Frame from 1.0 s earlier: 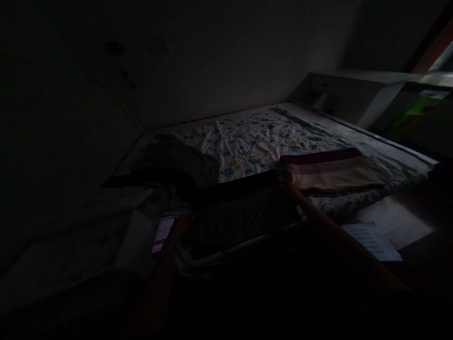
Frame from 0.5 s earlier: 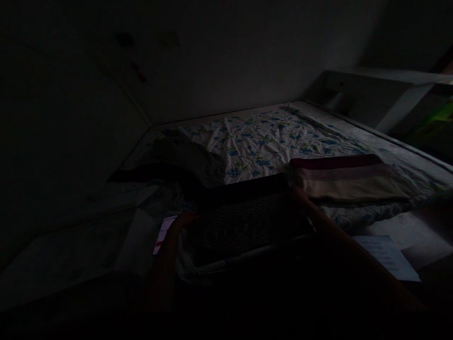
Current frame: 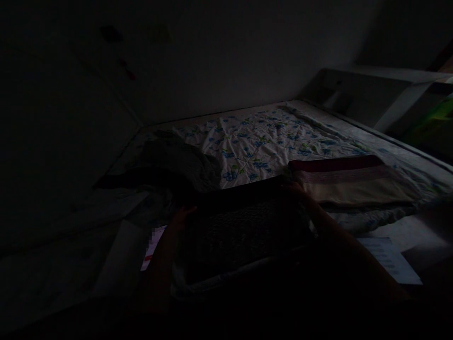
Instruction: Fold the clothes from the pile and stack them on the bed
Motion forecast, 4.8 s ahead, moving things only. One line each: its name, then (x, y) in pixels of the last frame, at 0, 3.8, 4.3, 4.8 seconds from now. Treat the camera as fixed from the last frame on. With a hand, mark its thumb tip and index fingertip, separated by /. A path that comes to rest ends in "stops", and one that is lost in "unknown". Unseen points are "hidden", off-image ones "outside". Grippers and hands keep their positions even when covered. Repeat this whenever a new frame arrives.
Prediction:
left hand: (201, 205)/(196, 204) (190, 236)/(187, 233) (195, 236)/(190, 229) (190, 238)/(187, 226)
right hand: (280, 187)/(281, 187) (295, 208)/(301, 208) unknown

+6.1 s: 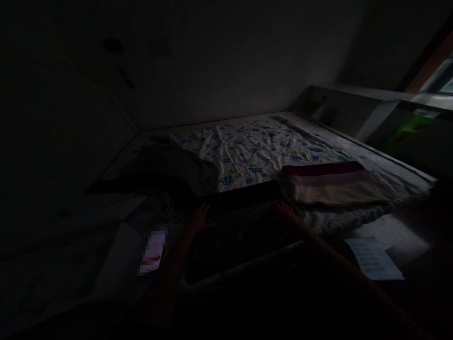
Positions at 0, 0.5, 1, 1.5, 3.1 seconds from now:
left hand: (216, 224)/(211, 206) (207, 220)/(208, 207) (218, 224)/(208, 205) stops
right hand: (273, 217)/(273, 204) (210, 212)/(206, 207) (250, 199)/(249, 190) (273, 183)/(275, 180) (275, 183)/(276, 184)

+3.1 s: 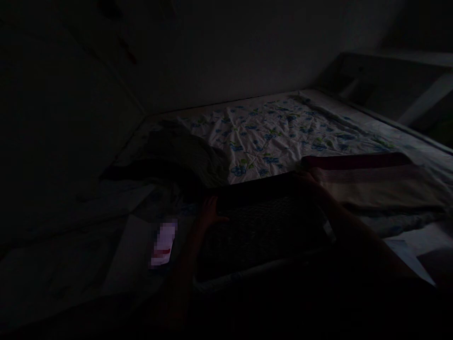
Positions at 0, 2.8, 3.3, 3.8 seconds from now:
dark speckled garment with black band: (259, 223) (256, 226) (260, 233) (255, 230)
left hand: (228, 219)/(218, 197) (208, 239)/(201, 227) (210, 264)/(205, 253) (199, 273)/(195, 270)

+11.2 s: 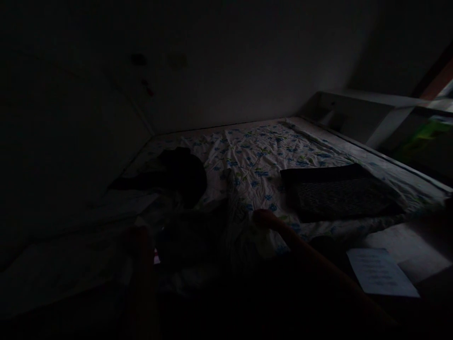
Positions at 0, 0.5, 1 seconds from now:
grey-green garment: (209, 236) (220, 227) (231, 232)
right hand: (253, 210)/(251, 212) (249, 193)/(245, 192) unknown

